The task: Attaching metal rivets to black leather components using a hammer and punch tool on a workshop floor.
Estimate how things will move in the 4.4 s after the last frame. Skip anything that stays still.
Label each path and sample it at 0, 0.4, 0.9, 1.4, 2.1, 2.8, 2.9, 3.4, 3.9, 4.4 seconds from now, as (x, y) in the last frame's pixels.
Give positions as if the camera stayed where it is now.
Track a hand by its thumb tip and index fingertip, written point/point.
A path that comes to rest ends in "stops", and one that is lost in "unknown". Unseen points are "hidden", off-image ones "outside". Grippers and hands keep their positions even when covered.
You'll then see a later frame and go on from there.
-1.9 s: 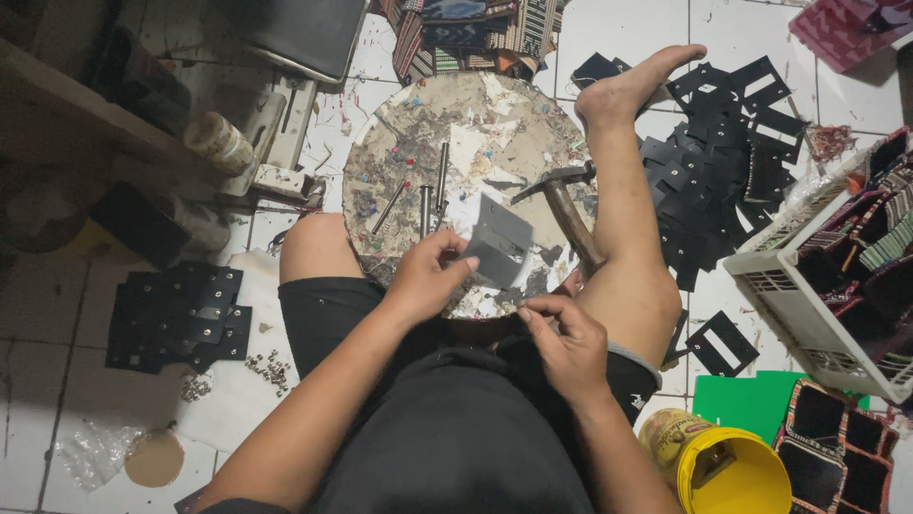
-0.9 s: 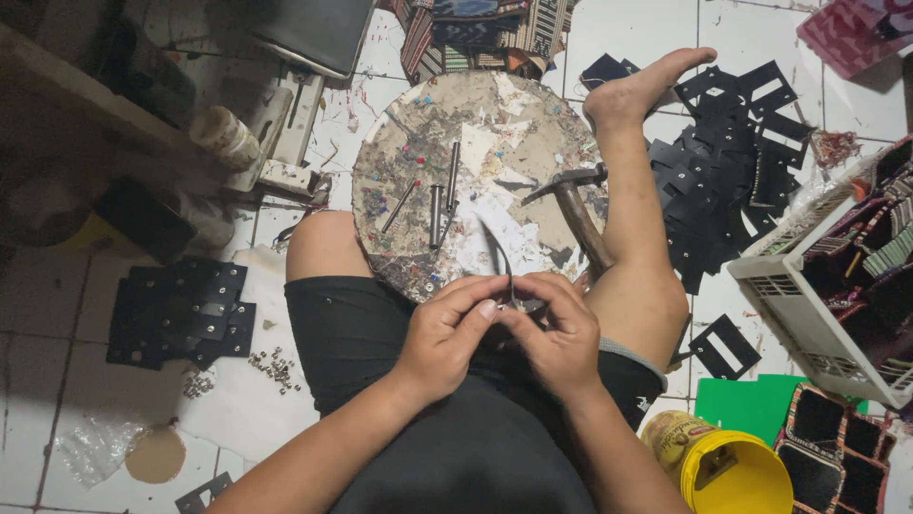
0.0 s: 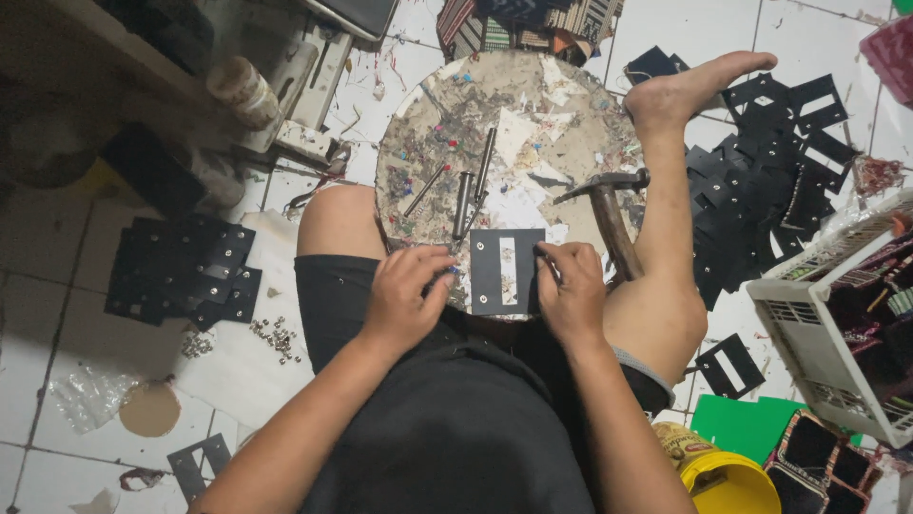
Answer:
black slotted leather piece: (508, 271) (508, 264) (503, 265) (506, 265) (506, 265) (509, 247) (509, 247) (509, 248) (508, 245) (505, 234)
left hand: (450, 276)/(457, 262) (266, 247)/(262, 231) (283, 367)/(270, 366) (274, 348)/(266, 346) (503, 342)/(511, 317) (514, 285)/(517, 277) (499, 276)/(503, 270) (502, 279)/(514, 268) (511, 288)/(525, 271) (505, 291)/(521, 276)
right hand: (543, 260)/(542, 247) (536, 252)/(540, 243) (534, 255)/(538, 242) (552, 260)/(556, 248) (518, 345)/(511, 331) (555, 319)/(561, 309) (544, 309)/(550, 300) (522, 278)/(529, 272) stops

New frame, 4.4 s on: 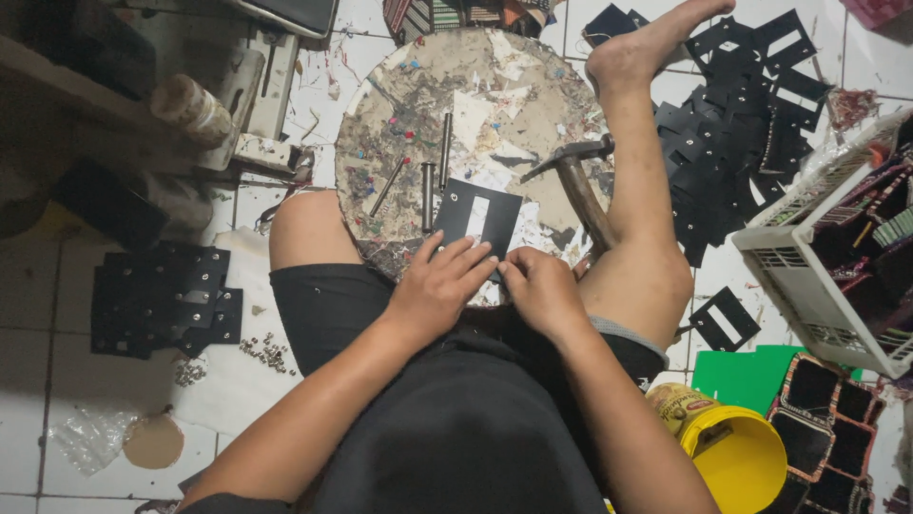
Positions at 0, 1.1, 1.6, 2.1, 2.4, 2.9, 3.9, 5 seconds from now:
left hand: (481, 280)/(495, 263) (161, 370)/(172, 370) (201, 373)/(201, 378) (198, 370)/(204, 373) (202, 362)/(199, 361) (189, 351)/(182, 353) (486, 321)/(481, 274) (476, 291)/(476, 255)
right hand: (500, 260)/(503, 262) (490, 269)/(494, 246) (484, 268)/(490, 247) (486, 268)/(492, 246) (487, 267)/(492, 243) (496, 274)/(507, 244) (518, 280)/(520, 274) (495, 258)/(501, 251)

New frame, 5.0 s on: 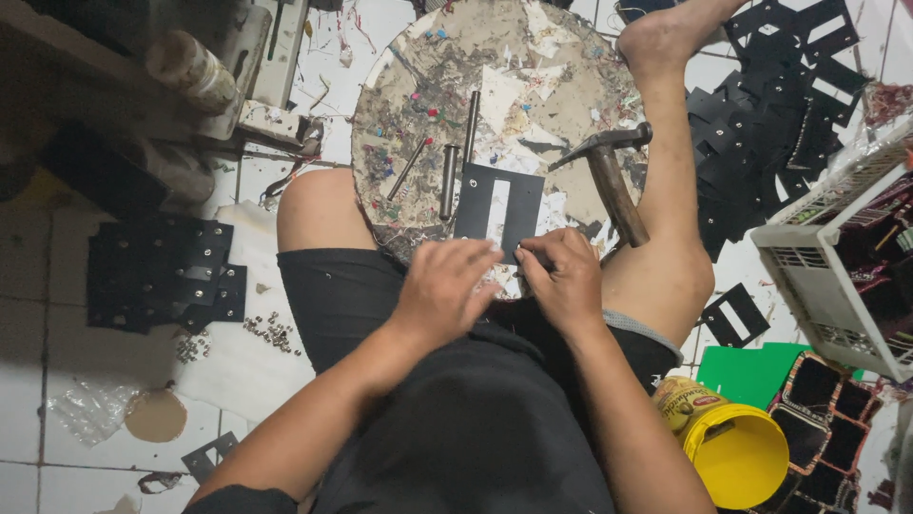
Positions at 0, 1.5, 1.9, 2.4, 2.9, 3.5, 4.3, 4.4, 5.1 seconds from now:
hammer with wooden handle: (611, 177) (611, 177) (611, 177) (611, 177) (611, 177) (611, 177) (608, 177) (610, 176) (581, 281)
thick metal setting punch: (448, 181) (482, 207) (500, 226) (506, 230) (507, 234) (515, 242) (523, 247) stops
left hand: (498, 286)/(500, 249) (490, 238)/(492, 215) (512, 240)/(517, 221) (515, 246)/(520, 226) (517, 249)/(522, 231) (516, 255)/(520, 240) (512, 253)/(521, 245) stops
right hand: (518, 251)/(524, 245) (520, 255)/(522, 245) (518, 256)/(524, 245) (516, 258)/(527, 240) (517, 259)/(527, 240) (520, 259)/(527, 238) (595, 214)/(631, 195) (611, 207)/(635, 198) (568, 306)/(595, 309)

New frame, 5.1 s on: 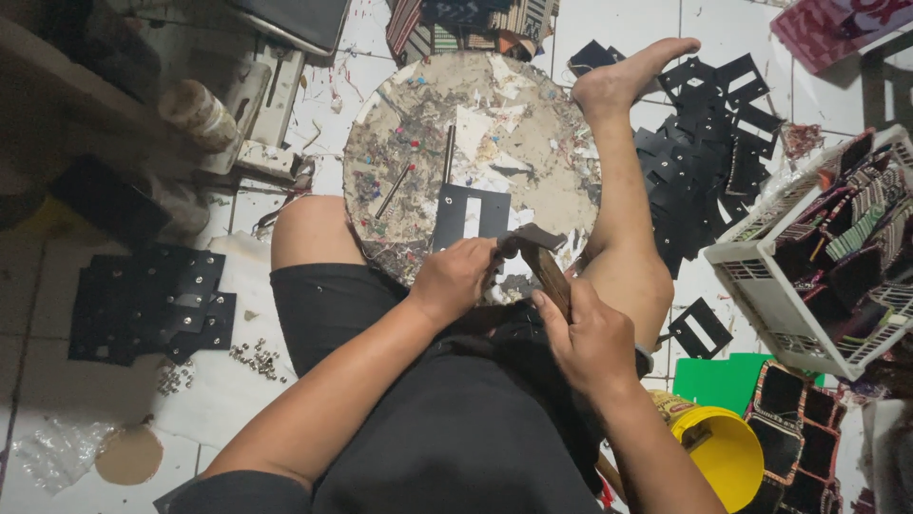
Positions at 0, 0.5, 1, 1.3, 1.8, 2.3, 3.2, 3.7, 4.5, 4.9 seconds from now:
hammer with wooden handle: (551, 274) (556, 277) (564, 261) (619, 269) (560, 270) (575, 240) (568, 241) (566, 238) (580, 235) (578, 238)
thick metal setting punch: (501, 253) (502, 252) (507, 251) (503, 244) (502, 248) (468, 215) (487, 177) (286, 206) (193, 360) (211, 341)
left hand: (488, 260)/(494, 254) (487, 260)/(495, 253) (486, 259)/(496, 249) (491, 258)/(494, 250) (487, 260)/(496, 247) (482, 237)/(478, 232) (495, 191)/(498, 182) (299, 216)/(305, 216) (223, 362)/(216, 362) (233, 348)/(227, 351)
right hand: (540, 296)/(565, 299) (543, 301)/(570, 310) (557, 287)/(581, 299) (592, 297)/(606, 303) (547, 295)/(566, 293) (571, 258)/(566, 282) (558, 253)/(559, 278) (548, 250)/(576, 274) (563, 246)/(584, 274) (563, 247)/(580, 274)

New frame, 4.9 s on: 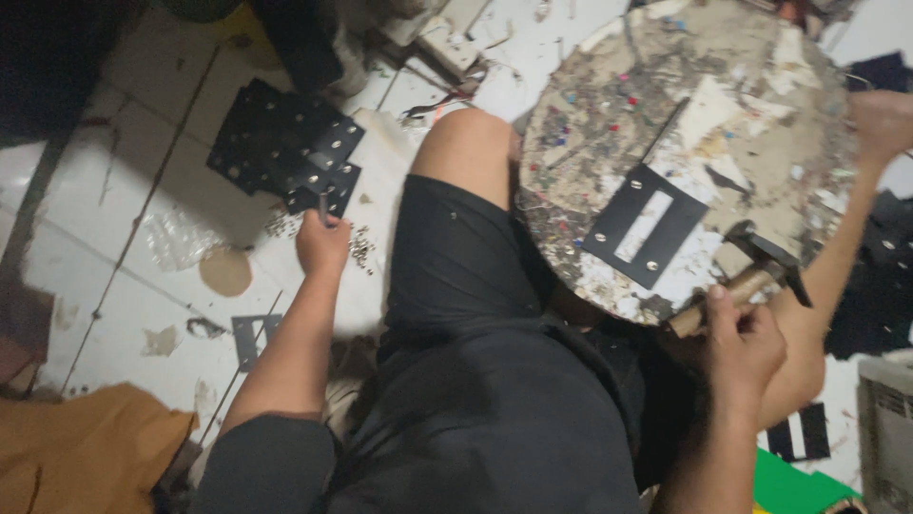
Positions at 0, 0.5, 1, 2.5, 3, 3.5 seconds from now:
hammer with wooden handle: (742, 286) (729, 284) (761, 270) stops
thick metal setting punch: (324, 208) (315, 208) (522, 248) (662, 252) (659, 255) (648, 255)
left hand: (339, 223)/(333, 224) (346, 219)/(332, 225) (547, 277)/(532, 265) (656, 274)/(656, 260) (650, 277)/(652, 263) (646, 276)/(657, 241)
right hand: (723, 290)/(725, 327) (729, 295)/(734, 321) (589, 324)/(599, 293) (700, 222)/(702, 214) stops

